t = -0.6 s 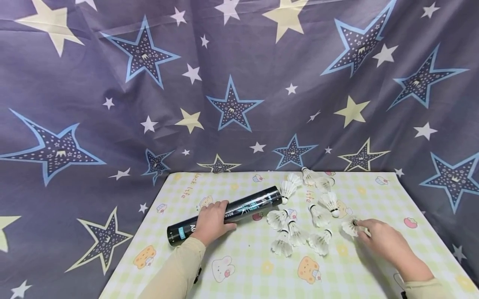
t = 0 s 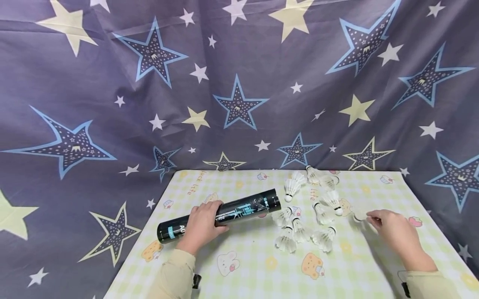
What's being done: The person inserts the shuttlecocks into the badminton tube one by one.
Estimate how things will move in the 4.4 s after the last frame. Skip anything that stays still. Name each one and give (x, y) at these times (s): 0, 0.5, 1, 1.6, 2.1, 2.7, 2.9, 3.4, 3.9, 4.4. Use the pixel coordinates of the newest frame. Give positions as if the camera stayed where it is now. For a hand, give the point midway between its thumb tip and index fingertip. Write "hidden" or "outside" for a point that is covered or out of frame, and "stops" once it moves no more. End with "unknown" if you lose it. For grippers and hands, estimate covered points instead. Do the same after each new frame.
black badminton tube: (219, 216) (223, 214) (232, 210) (235, 209) (239, 209) (244, 212) (245, 214) (246, 213) (244, 208) (243, 208)
white shuttlecock: (360, 217) (353, 190) (319, 187) (301, 195) (298, 200) hidden hidden hidden hidden hidden
left hand: (220, 213) (223, 212) (230, 209) (233, 207) (236, 207) (241, 210) (242, 212) (245, 213) (242, 207) (240, 206)
right hand: (359, 215) (353, 194) (323, 192) (300, 205) (289, 211) (280, 223) (280, 223) (282, 224) (296, 209) (311, 223)

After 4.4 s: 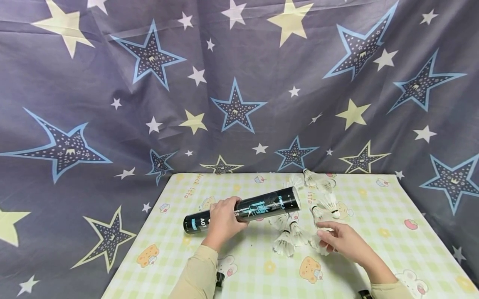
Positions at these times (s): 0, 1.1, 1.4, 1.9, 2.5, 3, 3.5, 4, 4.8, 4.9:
white shuttlecock: (320, 243) (343, 224) (344, 223) (333, 211) (310, 204) (302, 203) hidden hidden hidden hidden
right hand: (309, 226) (345, 221) (346, 223) (340, 204) (313, 200) (298, 206) (293, 216) (289, 216) (281, 217) (282, 216)

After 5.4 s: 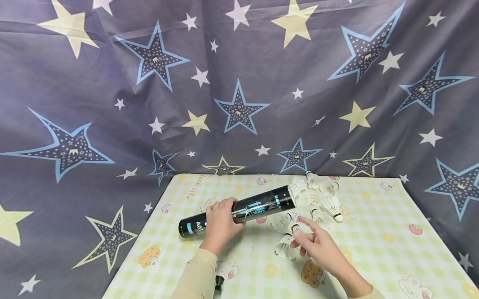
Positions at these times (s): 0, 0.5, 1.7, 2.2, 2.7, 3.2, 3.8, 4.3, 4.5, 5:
black badminton tube: (237, 212) (235, 214) (235, 217) stops
white shuttlecock: (286, 248) (286, 247) (295, 226) (316, 212) (301, 214) hidden hidden hidden hidden hidden
left hand: (235, 210) (233, 212) (234, 215) stops
right hand: (288, 223) (282, 242) (296, 228) (319, 210) (299, 215) (290, 221) (282, 225) (279, 228) (282, 226) (293, 224)

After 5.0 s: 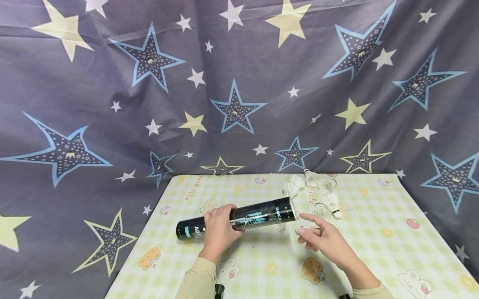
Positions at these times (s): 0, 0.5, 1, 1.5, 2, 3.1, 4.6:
white shuttlecock: (302, 231) (302, 231) (307, 234) (310, 231) (310, 213) hidden hidden
right hand: (292, 222) (297, 226) (303, 229) (308, 224) (314, 211) (284, 228) (305, 215)

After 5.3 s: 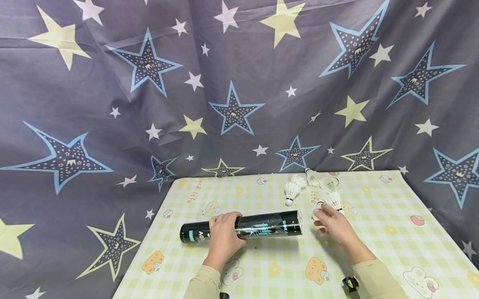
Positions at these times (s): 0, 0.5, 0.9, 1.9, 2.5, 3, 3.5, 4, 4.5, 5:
white shuttlecock: (319, 212) (313, 215) (315, 218) (301, 219) hidden hidden hidden hidden hidden hidden
white shuttlecock: (333, 200) (333, 200) (333, 200) (333, 200) (333, 200) (333, 200) (333, 202) (326, 210) (317, 220) (302, 220)
right hand: (311, 206) (315, 213) (320, 218) (292, 225) (287, 225) (294, 224) (325, 196) unknown

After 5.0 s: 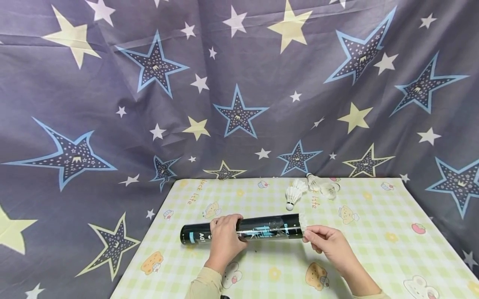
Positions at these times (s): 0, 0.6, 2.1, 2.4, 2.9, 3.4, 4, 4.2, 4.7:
black badminton tube: (241, 229) (241, 229) (237, 220) (237, 221) (239, 223) stops
white shuttlecock: hidden hidden (282, 227) (284, 229) (316, 215) (304, 213) hidden hidden hidden
left hand: (239, 228) (239, 227) (235, 218) (236, 220) (238, 221) stops
right hand: (297, 231) (285, 235) (285, 226) (285, 224) (314, 212) (304, 215) (287, 225) (288, 230) (293, 224)

